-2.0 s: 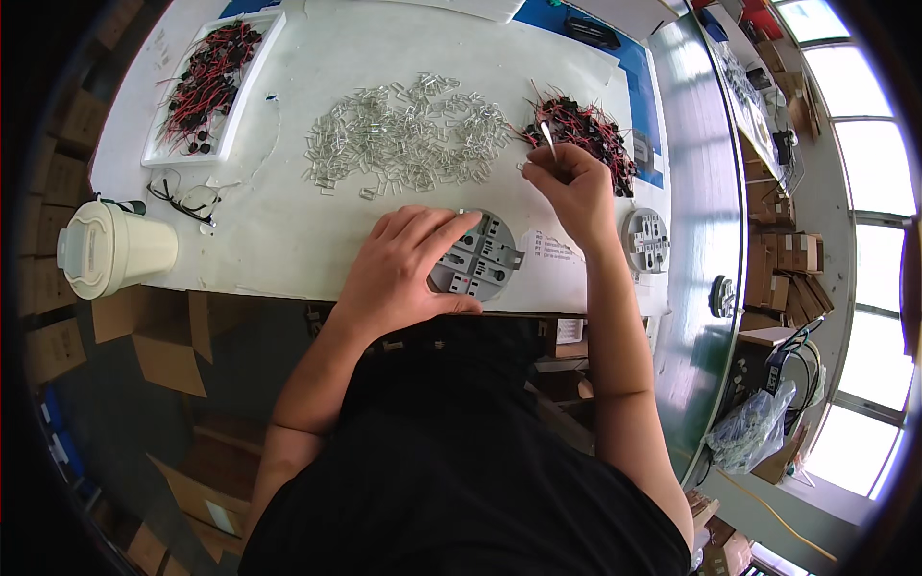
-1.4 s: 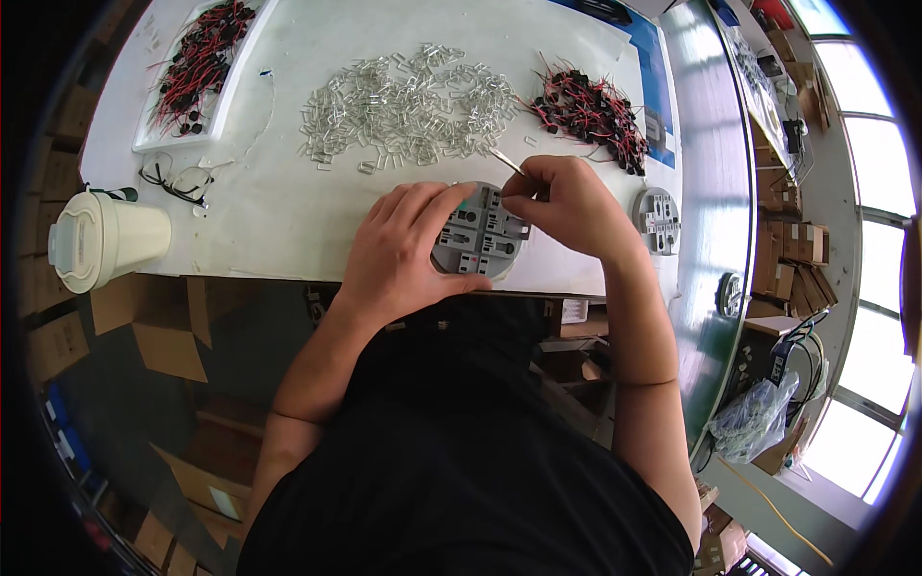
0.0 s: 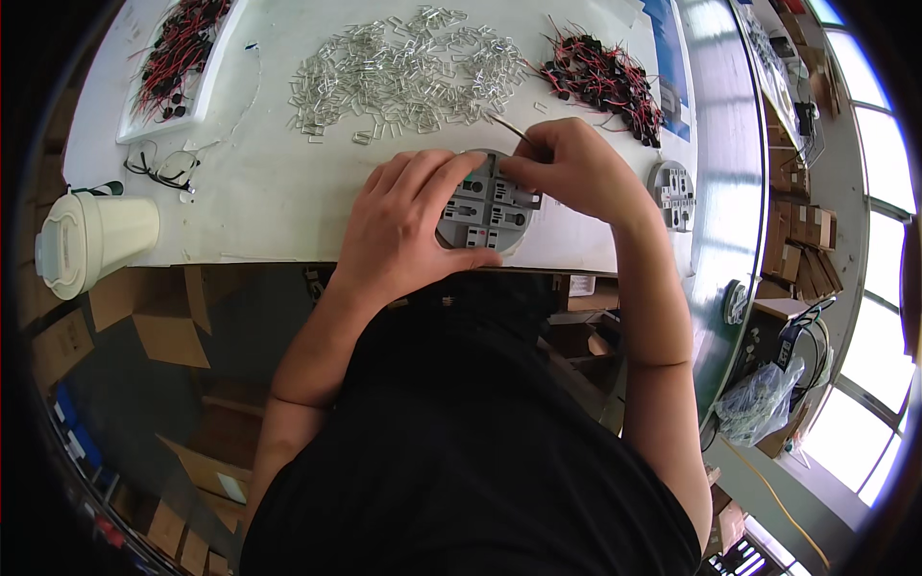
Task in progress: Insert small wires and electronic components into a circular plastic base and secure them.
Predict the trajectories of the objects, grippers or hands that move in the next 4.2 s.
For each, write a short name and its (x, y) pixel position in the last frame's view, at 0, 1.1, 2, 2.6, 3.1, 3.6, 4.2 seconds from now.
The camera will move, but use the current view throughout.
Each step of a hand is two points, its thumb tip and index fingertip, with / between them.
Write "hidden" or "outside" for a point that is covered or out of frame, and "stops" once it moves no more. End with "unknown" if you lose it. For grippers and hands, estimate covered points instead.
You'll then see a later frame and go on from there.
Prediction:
thin flat-tipped metal tool: (513, 131) (529, 127) (526, 124) (583, 130) (615, 97) (601, 204) (588, 217)
small green cap: hidden (445, 173) (489, 166) (508, 177) (504, 173) (499, 168) (495, 159)
black component with red and black wires: hidden hidden hidden hidden hidden (555, 189) (531, 204)
left hand: (488, 254)/(479, 160) (468, 205)/(459, 148) (487, 178)/(497, 149) (507, 190)/(512, 161) (499, 272)/(522, 156) (530, 233)/(535, 142) (513, 210)/(508, 203)
right hand: (503, 167)/(527, 178) (509, 154)/(507, 160) (516, 152)/(509, 158) (564, 132)/(560, 131) (610, 111)/(615, 101) (548, 192)/(568, 173) (522, 218)/(532, 195)

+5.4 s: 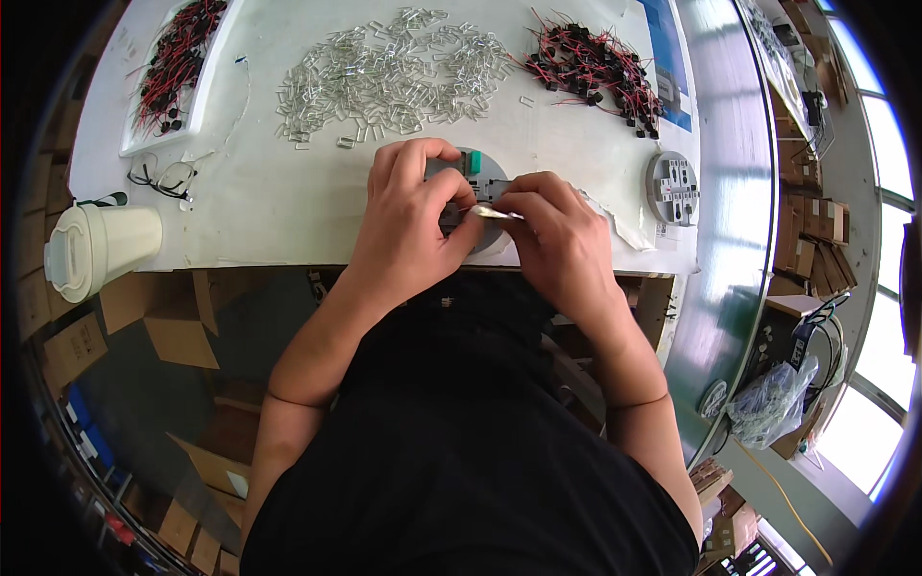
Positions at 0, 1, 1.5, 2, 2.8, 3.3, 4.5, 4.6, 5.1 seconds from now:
round gray plastic base: (464, 202) (449, 204) (466, 180) (463, 179) (460, 176) (454, 183) (747, 213) (752, 214) (769, 247)
round gray plastic base: (673, 189) (673, 189) (673, 189) (673, 189) (673, 189) (673, 189) (673, 189) (673, 189) (647, 187)
thin flat-tipped metal tool: (498, 215) (565, 218) (511, 196) hidden hidden hidden hidden hidden hidden
small green cap: (473, 163) hidden hidden hidden hidden hidden (381, 185) (390, 186) (411, 187)
left hand: (471, 213)/(459, 204) (484, 241)/(490, 142) (472, 237)/(449, 140) (472, 244)/(443, 131) (477, 243)/(445, 130) (480, 243)/(441, 134) (371, 182)/(379, 169) (380, 184)/(386, 173) (426, 216)/(420, 168)
right hand: (507, 224)/(502, 206) (559, 188)/(517, 215) (519, 198)/(552, 221) (479, 201)/(513, 216) (463, 197)/(499, 212) (467, 206)/(500, 212) (766, 211)/(764, 221) (765, 212)/(764, 223) (654, 238)/(659, 220)

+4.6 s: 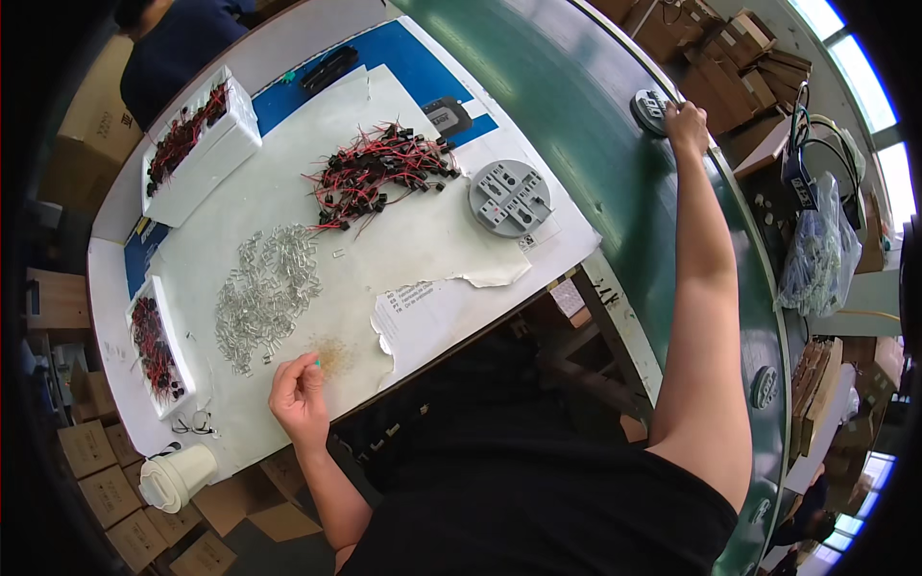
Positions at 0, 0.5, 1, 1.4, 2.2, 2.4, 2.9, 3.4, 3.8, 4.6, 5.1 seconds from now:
round gray plastic base: (653, 112) (617, 165) stops
round gray plastic base: (510, 197) (475, 225) (344, 352) (332, 359) (347, 349) stops
thin flat-tipped metal tool: hidden hidden (349, 224) (347, 240) (348, 275) (347, 274) (349, 271) (348, 275) (350, 277) (348, 276) (345, 271)
small green cap: (318, 363) (315, 365) (329, 332) (315, 340) (323, 352) (329, 347) stops
left hand: (310, 367)/(310, 356) (337, 376)/(310, 351) (380, 379)/(318, 324) (350, 356)/(309, 325) (330, 354)/(318, 339) (338, 353)/(321, 334) stops
right hand: (662, 98)/(672, 107) (524, 254)/(512, 238) (364, 244)/(357, 230) (330, 288)/(335, 279) (357, 305)/(369, 299) (353, 303)/(366, 296) (353, 302)/(368, 294) (348, 308)/(366, 297) (350, 311)/(362, 299) (355, 310)/(365, 301) (346, 296)/(363, 298)

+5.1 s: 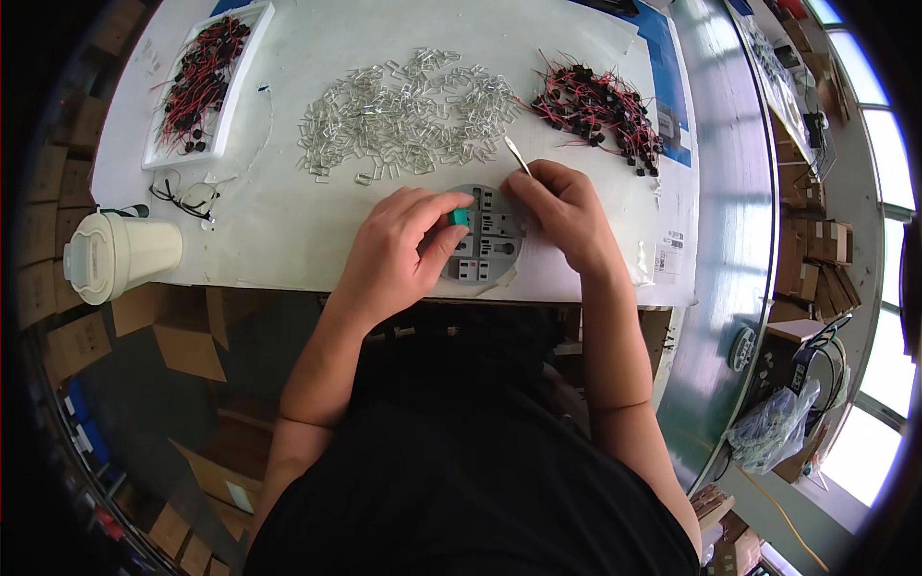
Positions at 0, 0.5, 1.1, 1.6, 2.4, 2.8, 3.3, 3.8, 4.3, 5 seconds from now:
round gray plastic base: (475, 235) (482, 241) (480, 237) (477, 234) (481, 230) (479, 238) (481, 240) (493, 251) (466, 245) (496, 229)
thin flat-tipped metal tool: (520, 161) (512, 162) (603, 146) (592, 241) (547, 242) (491, 257) (594, 255) (610, 258) (518, 232) hidden
small green cap: (460, 217) (473, 211) (489, 203) (491, 191) (492, 195) (490, 204) (491, 207) hidden hidden hidden
black component with red and black wires: hidden hidden hidden (529, 227) (511, 246) (509, 251) (506, 257) hidden hidden hidden
left hand: (461, 226)/(468, 197) (481, 209)/(491, 185) (495, 217)/(503, 172) (512, 233)/(519, 203) (477, 249)/(471, 243) (476, 250)/(477, 237) (485, 255)/(485, 243) (487, 283)/(511, 216) (477, 290)/(457, 194) (482, 281)/(471, 180)
right hand: (506, 183)/(509, 196) (506, 176)/(509, 184) (586, 160)/(591, 142) (527, 240)/(537, 220) (521, 258)/(522, 238) (519, 263)/(517, 249) (601, 224)/(532, 250) (620, 232)/(550, 261) (535, 234)/(557, 253) (498, 239)/(527, 252)

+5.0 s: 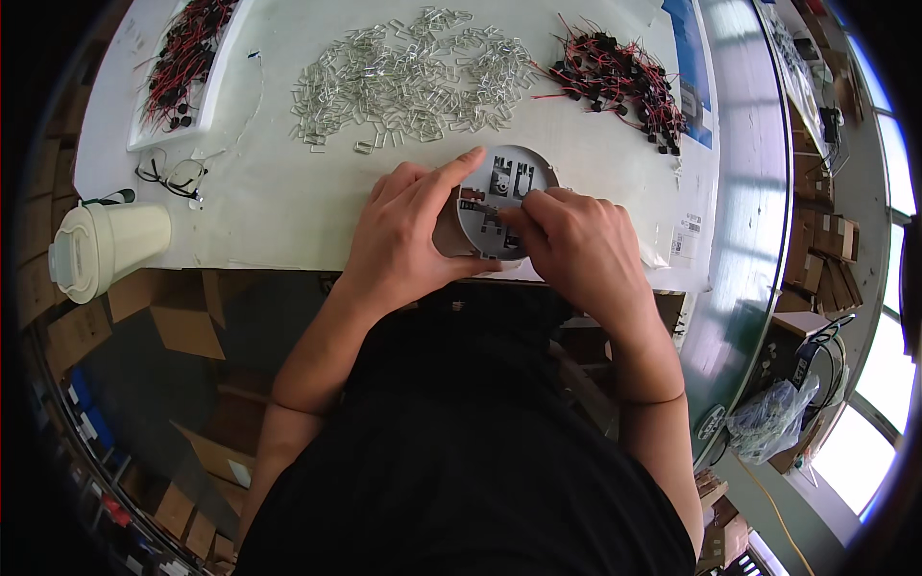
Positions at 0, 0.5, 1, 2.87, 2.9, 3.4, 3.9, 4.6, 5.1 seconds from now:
round gray plastic base: (506, 203) (506, 203) (508, 201) (480, 199) (475, 196) (752, 176) (772, 258) stops
round gray plastic base: hidden hidden hidden (716, 0) (716, 0) (716, 0) (716, 0) (729, 34) (467, 226)
thin flat-tipped metal tool: hidden hidden hidden (510, 256) (507, 249) (780, 194) (750, 99) (678, 152) (526, 260)
left hand: (490, 259)/(481, 150) (491, 256)/(483, 149) (485, 259)/(484, 149) (440, 225)/(436, 204) (442, 223)/(437, 203) (435, 191)/(449, 183) (475, 201)/(486, 199) (412, 204)/(424, 192) (475, 262)/(476, 177)
right hand: (508, 215)/(539, 229) (511, 213)/(542, 229) (507, 210)/(540, 227) (512, 259)/(533, 232) (505, 262)/(524, 230) (764, 187)/(782, 180) (751, 104)/(752, 101) (734, 44)/(734, 41) (546, 224)/(533, 214)

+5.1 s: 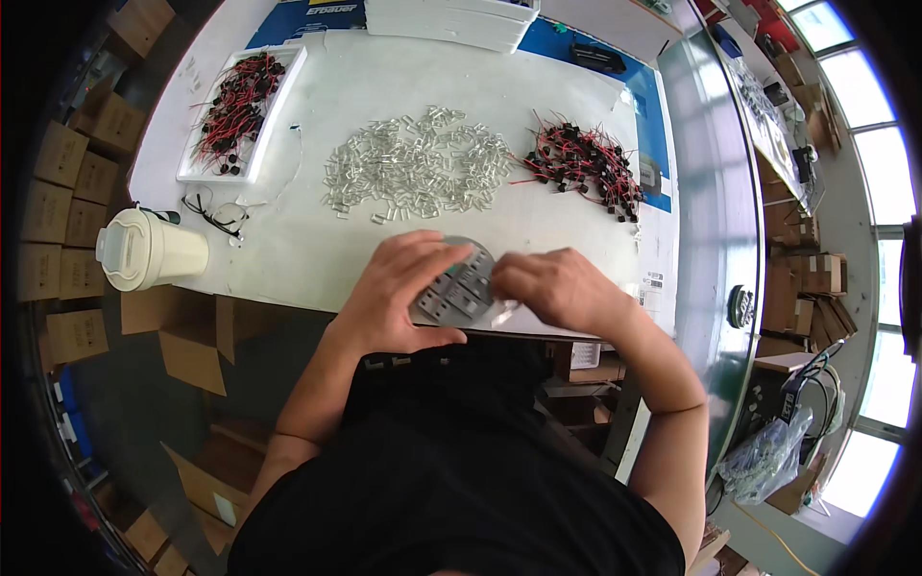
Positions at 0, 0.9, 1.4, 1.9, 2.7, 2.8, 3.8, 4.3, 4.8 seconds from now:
round gray plastic base: (454, 282) (452, 276) (472, 273) (468, 273) (477, 273) (476, 273) (480, 279) stops
thin flat-tipped metal tool: (503, 315) (483, 126) (523, 204) (510, 217) (521, 208) (518, 208) (525, 197) (583, 171) (589, 269)
small green cap: (454, 269) (462, 263) (467, 259) (467, 260) (367, 244) (375, 244) (452, 243) (487, 243) (492, 249)
left hand: (461, 316)/(462, 247) (463, 322)/(477, 255) (471, 314)/(472, 243) (473, 315)/(475, 243) (355, 242)/(369, 220) (379, 248)/(388, 229) (498, 248)/(492, 236) (495, 267)/(488, 227) (508, 269)/(510, 229)
right hand: (519, 286)/(508, 278) (473, 146)/(483, 142) (503, 228)/(508, 233) (493, 235)/(507, 241) (499, 219)/(511, 235) (499, 218)/(510, 235) (521, 206)/(516, 231) (571, 186)/(581, 188) (543, 265)/(555, 247)

